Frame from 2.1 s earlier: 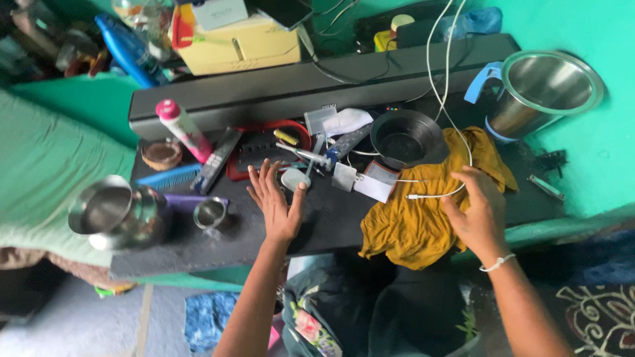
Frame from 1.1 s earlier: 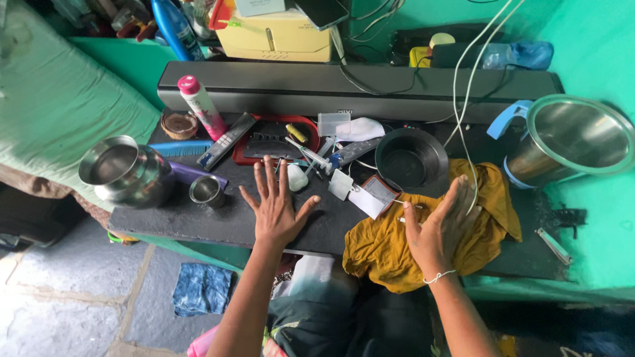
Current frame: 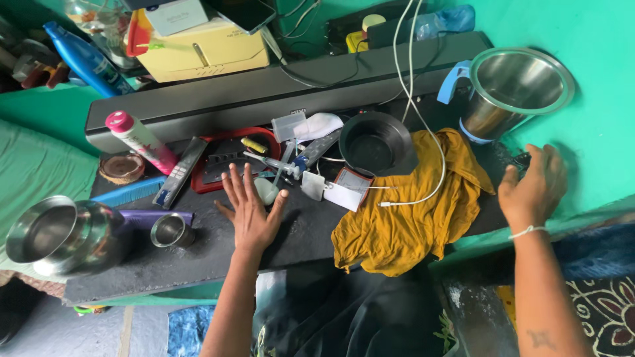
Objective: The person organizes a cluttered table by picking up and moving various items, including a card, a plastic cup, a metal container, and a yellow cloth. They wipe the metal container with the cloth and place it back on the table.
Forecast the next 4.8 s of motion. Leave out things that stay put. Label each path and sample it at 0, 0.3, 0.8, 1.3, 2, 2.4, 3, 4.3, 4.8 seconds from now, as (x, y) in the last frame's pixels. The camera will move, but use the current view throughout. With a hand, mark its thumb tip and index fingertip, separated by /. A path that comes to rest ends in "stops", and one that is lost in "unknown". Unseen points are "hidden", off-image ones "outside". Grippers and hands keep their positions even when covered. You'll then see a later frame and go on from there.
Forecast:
black hair claw clip: (522, 161) (510, 161) (336, 213) (306, 211) (299, 215) (285, 217) (257, 232) hidden (288, 221)
thin black hair band: hidden hidden (525, 161) (520, 151) (516, 142) hidden hidden hidden hidden
white card with orange border: (348, 188) (348, 188) (348, 188) (348, 188) (348, 188) (348, 188) (339, 190) (335, 200) (330, 218)
left hand: (287, 194)/(245, 165) (288, 197)/(244, 165) (327, 216)/(329, 202) (321, 201)/(316, 202) (318, 205)/(314, 203) (301, 208)/(298, 195) (242, 207)/(262, 206) (316, 220)/(319, 208) (315, 214)/(315, 214)
right hand: (509, 168)/(526, 152) (504, 169)/(518, 155) (352, 218)/(356, 204) (510, 160)/(518, 155) (514, 150)/(515, 152) (381, 194)/(381, 188) (343, 202)/(346, 188) (350, 227)/(351, 221) (349, 222)/(362, 194)

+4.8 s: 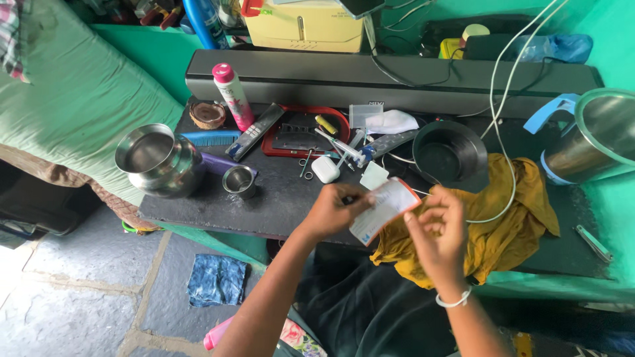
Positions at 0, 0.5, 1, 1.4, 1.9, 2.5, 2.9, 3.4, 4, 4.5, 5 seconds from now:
white card with orange border: (385, 209) (397, 206) (376, 194) (367, 191) (362, 191) (365, 199) stops
black plastic bowl: (449, 156) (449, 156) (449, 156) (449, 156) (449, 156) (449, 156) (449, 156) (449, 156) (450, 146) (368, 133) (298, 162)
left hand: (373, 200)/(371, 200) (369, 197)/(366, 197) (351, 176)/(350, 180) (342, 175)/(341, 181) (338, 177)/(328, 161) (353, 183)/(321, 152) (351, 185)/(321, 156) (348, 182)/(320, 155) (344, 181)/(321, 155) (361, 194)/(339, 162) (371, 206)/(355, 178)
right hand: (410, 218)/(430, 194) (425, 200)/(425, 198) (404, 195)/(405, 194) (397, 189)/(400, 189) (390, 188)/(401, 166) (421, 179)/(456, 149) (410, 190)/(439, 160) (423, 184)/(468, 155) (467, 170)/(472, 164) (392, 147)/(387, 157) (325, 147)/(327, 158)

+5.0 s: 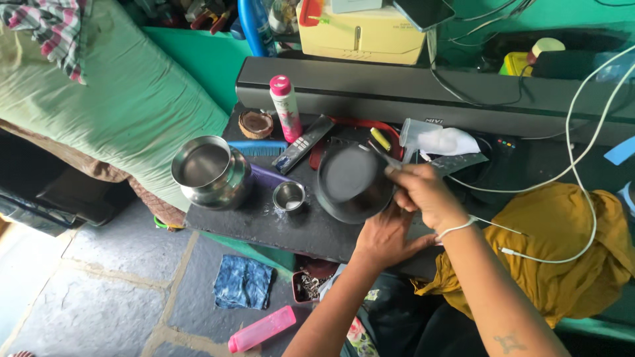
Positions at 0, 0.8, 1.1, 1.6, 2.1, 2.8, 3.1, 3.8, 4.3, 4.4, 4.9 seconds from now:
black plastic bowl: (354, 181) (538, 158) (537, 178) (542, 182) stops
clear plastic cup: (418, 134) (418, 134) (418, 134) (411, 134) (456, 189) (402, 225) (348, 206) (354, 211) (360, 208) stops
left hand: (433, 238)/(414, 204) (399, 205)/(384, 183) (378, 187)/(369, 173) (356, 175)/(348, 158) (359, 175)/(353, 161) (418, 257)/(399, 211) (358, 213)/(345, 188) (374, 222)/(344, 190) (381, 224)/(345, 187) (382, 224)/(345, 186) (377, 224)/(338, 189)
right hand: (389, 170)/(390, 182) (575, 195)/(570, 191) (575, 222)/(595, 197) (410, 149)/(413, 114) (450, 201)/(477, 175) (430, 221)/(405, 233) (456, 213)/(440, 210) (510, 239)/(512, 233) (492, 237)/(495, 234) (492, 238)/(496, 235) (484, 245)/(488, 241)

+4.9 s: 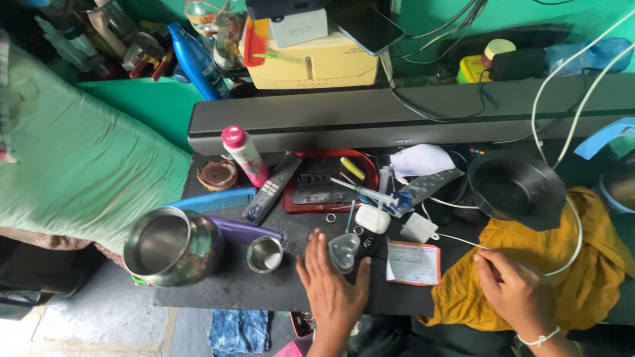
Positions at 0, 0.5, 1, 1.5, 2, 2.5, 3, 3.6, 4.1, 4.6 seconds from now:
clear plastic cup: (343, 251) (343, 251) (350, 255) (346, 259) (338, 240) (338, 237) (325, 228) stops
white folded paper: (422, 161) (422, 161) (422, 161) (422, 161) (422, 161) (406, 154) (443, 214) (408, 247) (352, 187) (353, 169)
left hand: (367, 261)/(318, 235) (369, 262)/(324, 233) (361, 265)/(333, 240) (356, 263)/(332, 244) (349, 247)/(319, 225) (347, 239)/(309, 217) (463, 262)/(418, 210) (416, 236)/(424, 213) (374, 195)/(335, 158) (408, 210)/(397, 177)
right hand: (478, 259)/(481, 254) (485, 263)/(488, 260) (486, 262)/(489, 260) (479, 261)/(484, 259) (456, 227)/(458, 220) (420, 161)/(425, 161) (468, 206)/(478, 182) (448, 272)/(432, 202) (519, 225)/(512, 212) (611, 205)/(605, 198)

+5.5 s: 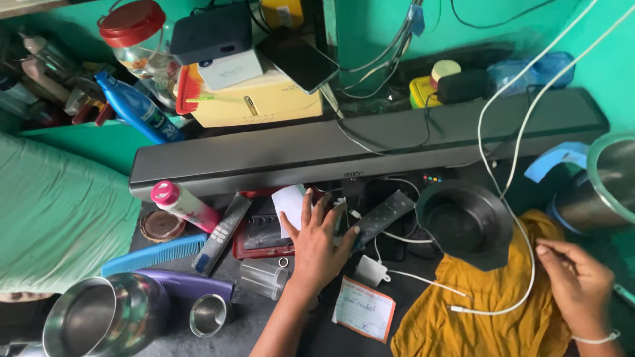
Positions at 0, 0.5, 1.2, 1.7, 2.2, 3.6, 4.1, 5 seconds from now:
left hand: (355, 231)/(342, 206) (352, 226)/(337, 204) (432, 269)/(427, 220) outside/(309, 333) (340, 303)/(293, 265) (364, 320)/(324, 267) (374, 324)/(365, 267) (377, 298)/(376, 289)
right hand: (539, 252)/(540, 245) (556, 245)/(556, 240) (556, 258)/(558, 252) (555, 280)/(554, 273) (532, 275)/(533, 270) (526, 271)/(526, 264) (524, 280)/(526, 271) (516, 282)/(524, 280)

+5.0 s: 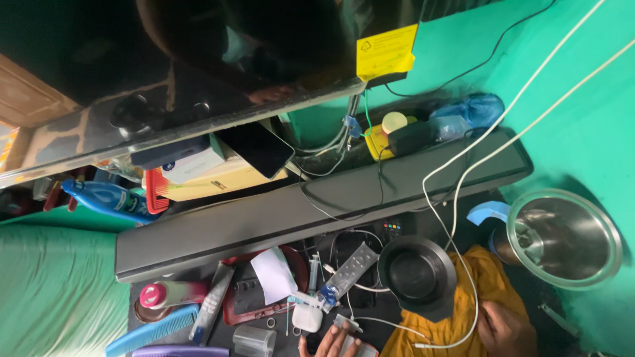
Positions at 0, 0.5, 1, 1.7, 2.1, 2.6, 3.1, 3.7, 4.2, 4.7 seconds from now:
steel mixer jar with blue handle: (556, 238) (556, 238) (556, 238) (556, 238) (556, 238) (556, 238) (556, 238) (565, 240) (561, 288) (529, 242)
left hand: (360, 341)/(358, 335) (356, 351)/(362, 341) (351, 352)/(357, 343) outside/(344, 320) outside/(339, 330) outside/(336, 322) (362, 351)/(344, 312) (389, 332)/(374, 306) (458, 339)/(454, 309) outside/(381, 315)
right hand: (476, 309)/(483, 306) (478, 311)/(483, 307) (450, 234)/(450, 229) (525, 263)/(519, 260) (503, 313)/(499, 309) (511, 331)/(506, 320) (496, 325)/(493, 315) (564, 299)/(630, 289) (564, 349)/(582, 356) (574, 333)/(539, 318)

